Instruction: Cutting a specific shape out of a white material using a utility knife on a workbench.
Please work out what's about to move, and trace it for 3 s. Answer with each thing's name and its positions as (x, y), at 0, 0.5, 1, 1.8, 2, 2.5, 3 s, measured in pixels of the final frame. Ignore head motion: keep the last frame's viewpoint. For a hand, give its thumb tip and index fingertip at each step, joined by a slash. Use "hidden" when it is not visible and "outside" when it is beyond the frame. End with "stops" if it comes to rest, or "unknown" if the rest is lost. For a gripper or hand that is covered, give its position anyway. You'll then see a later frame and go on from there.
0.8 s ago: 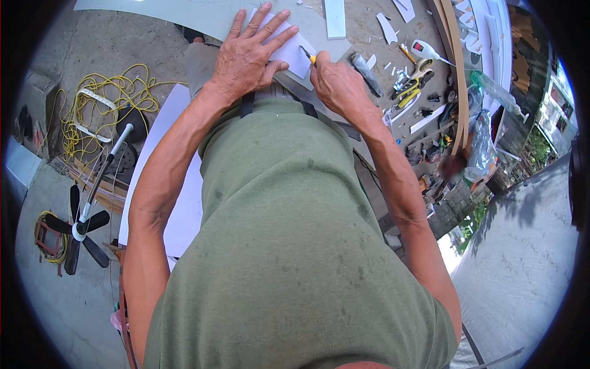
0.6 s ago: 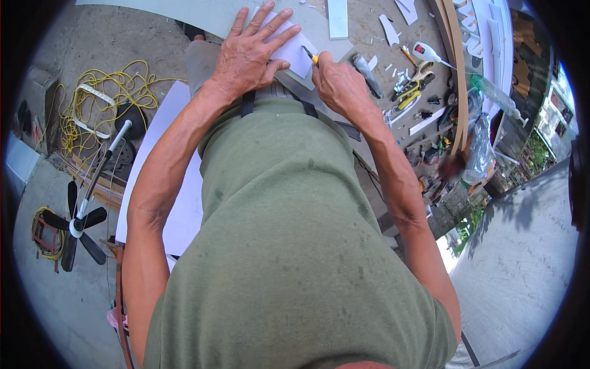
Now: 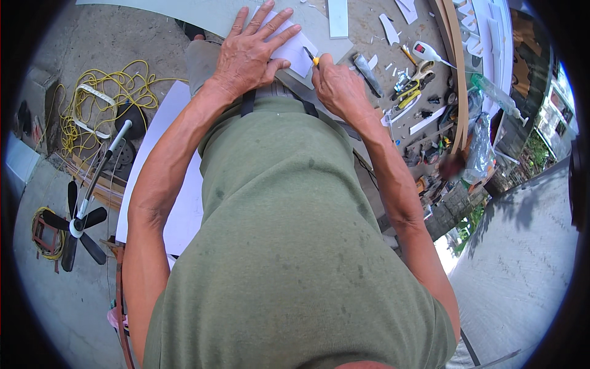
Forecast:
yellow utility knife: (315, 61) (316, 64) (317, 67) (317, 70) (317, 71) stops
right hand: (314, 70)/(327, 73) (314, 72)/(327, 76) (315, 75)/(326, 78) (315, 78)/(326, 82) (315, 79)/(326, 83) (315, 80)/(327, 85) (314, 83)/(324, 87)

